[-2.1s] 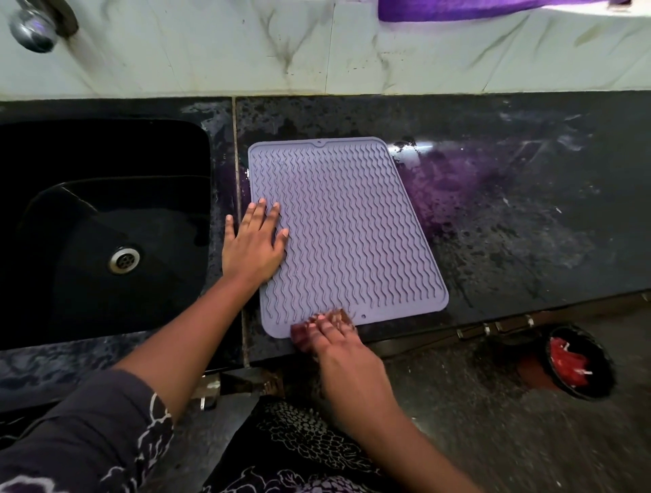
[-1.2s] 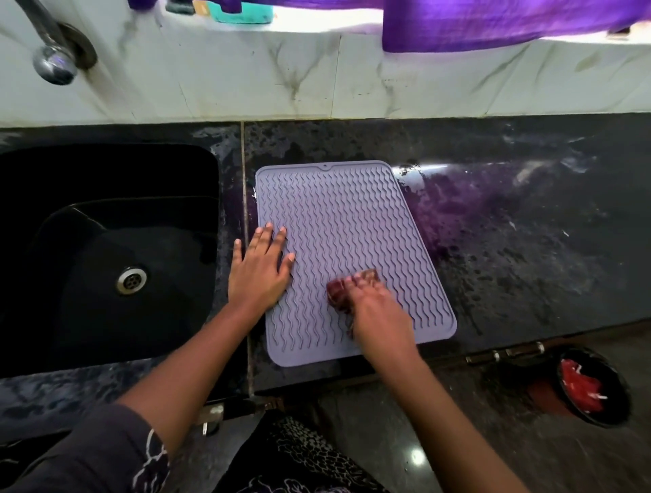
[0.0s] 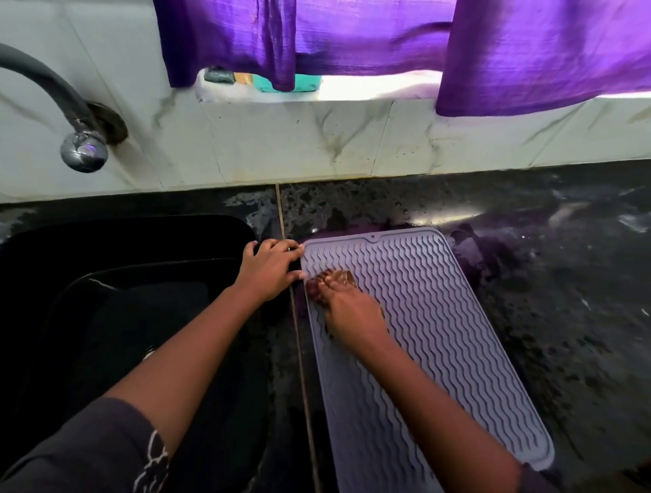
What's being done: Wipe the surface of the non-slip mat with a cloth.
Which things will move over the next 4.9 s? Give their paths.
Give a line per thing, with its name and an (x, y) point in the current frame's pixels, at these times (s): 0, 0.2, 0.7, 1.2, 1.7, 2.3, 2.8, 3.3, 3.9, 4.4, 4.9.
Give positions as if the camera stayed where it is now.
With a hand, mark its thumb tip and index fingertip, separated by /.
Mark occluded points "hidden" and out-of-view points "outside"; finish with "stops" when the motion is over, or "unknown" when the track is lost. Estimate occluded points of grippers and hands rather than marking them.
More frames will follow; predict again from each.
red-brown checked cloth: (332, 291) (347, 265) (332, 248) (361, 260) (346, 330) (347, 287) (338, 295) (339, 283) (339, 296) (328, 276) (344, 310)
left hand: (306, 269)/(304, 241) (300, 266)/(304, 240) (287, 259)/(304, 241) (287, 261)/(303, 240) (289, 261)/(303, 241) (289, 261)/(302, 241) (294, 268)/(302, 242) stops
right hand: (327, 301)/(319, 277) (352, 248)/(347, 233) (327, 250)/(322, 237) (334, 246)/(339, 228) (331, 300)/(320, 288) (348, 280)/(342, 273) (313, 295)/(308, 272) (319, 285)/(315, 259) (322, 302)/(318, 272) (317, 290)/(311, 266) (342, 307)/(333, 286)

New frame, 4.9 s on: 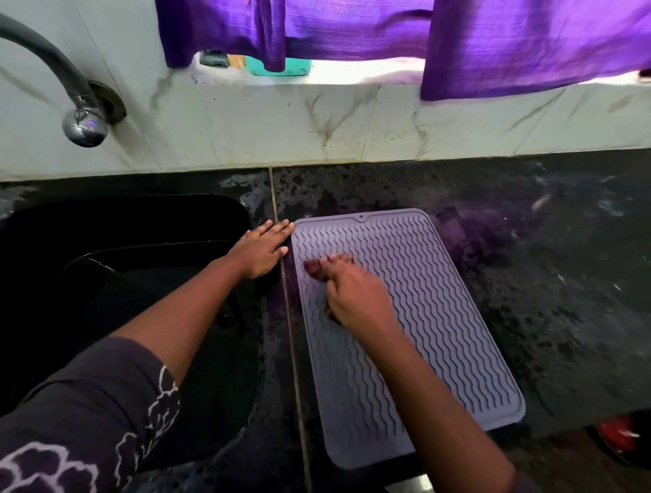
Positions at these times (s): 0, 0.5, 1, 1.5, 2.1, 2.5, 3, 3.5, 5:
red-brown checked cloth: (330, 276) (338, 331) (329, 301) (331, 300) (358, 361) (345, 343) (362, 334) (387, 389) (348, 361)
left hand: (285, 246)/(292, 221) (301, 246)/(292, 220) (306, 250)/(292, 219) (306, 251)/(291, 220) (308, 256)/(296, 225) (313, 284)/(316, 257) (308, 292)/(310, 264) stops
right hand: (327, 273)/(320, 256) (337, 310)/(318, 302) (310, 326)/(317, 287) (322, 316)/(323, 282) (359, 337)/(348, 315) (331, 371)/(328, 332) (367, 343)/(358, 311) (375, 365)/(356, 346) (347, 382)/(332, 340)

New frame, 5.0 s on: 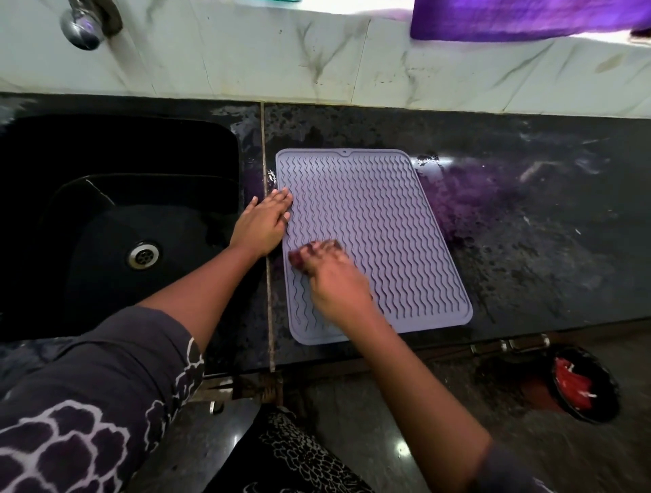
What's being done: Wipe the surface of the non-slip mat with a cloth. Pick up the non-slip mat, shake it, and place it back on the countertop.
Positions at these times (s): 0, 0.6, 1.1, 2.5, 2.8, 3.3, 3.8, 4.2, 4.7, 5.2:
red-brown checked cloth: (315, 257) (356, 341) (347, 312) (325, 293) (355, 235) (333, 215) (342, 228) (460, 172) (481, 140) (451, 172)
left hand: (285, 210)/(288, 189) (285, 210)/(288, 189) (293, 213)/(289, 190) (282, 207)/(280, 184) (282, 206)/(279, 184) (282, 206)/(279, 183) (286, 199)/(282, 186) (313, 188)/(298, 172) (323, 179)/(300, 162) (323, 178)/(301, 160)
right hand: (312, 272)/(302, 240) (344, 368)/(338, 324) (350, 322)/(344, 287) (324, 305)/(316, 290) (344, 214)/(334, 217) (333, 217)/(332, 212) (343, 217)/(330, 209) (468, 164)/(466, 157) (491, 136)/(486, 136) (429, 180)/(442, 157)

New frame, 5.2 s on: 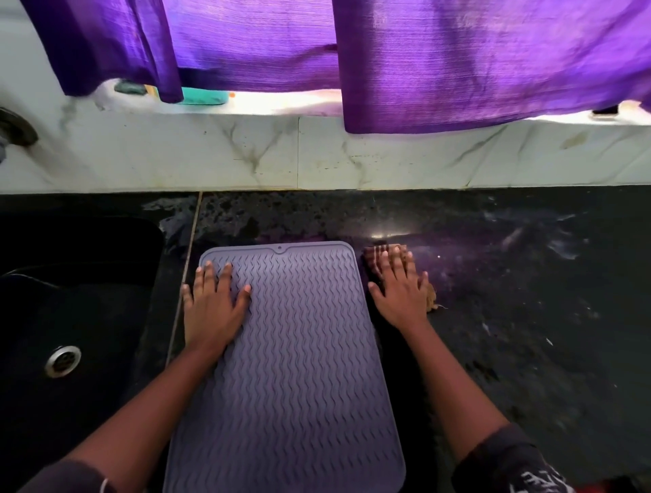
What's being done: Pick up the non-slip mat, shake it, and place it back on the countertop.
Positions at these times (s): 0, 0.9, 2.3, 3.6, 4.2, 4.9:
lavender ribbed silicone mat: (284, 356) (278, 363) outside (288, 326) (280, 328) (277, 341)
left hand: (245, 286)/(225, 264) (173, 223)/(177, 220) unknown
right hand: (371, 282)/(386, 253) (325, 226)/(325, 224) outside (339, 209)/(337, 207) (387, 415)/(393, 408) (383, 418)/(387, 442)

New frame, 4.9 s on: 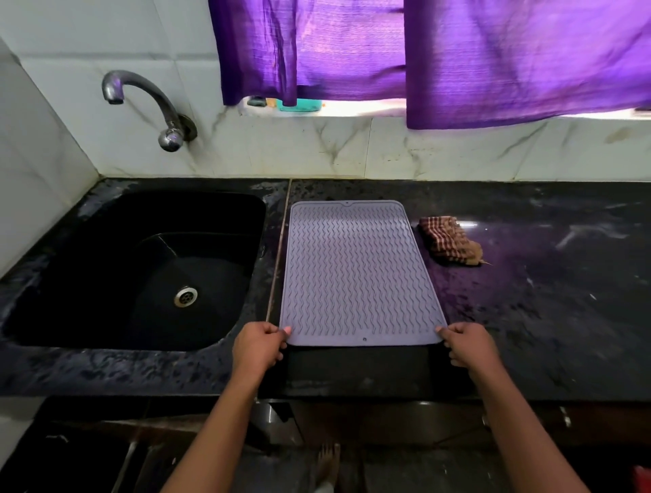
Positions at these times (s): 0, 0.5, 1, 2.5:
left hand: (289, 327)/(286, 344) (279, 348)/(279, 365) (295, 284)/(272, 286) (350, 344)/(323, 299)
right hand: (438, 327)/(441, 343) (439, 349)/(443, 364) (430, 283)/(451, 282) (375, 335)/(392, 302)

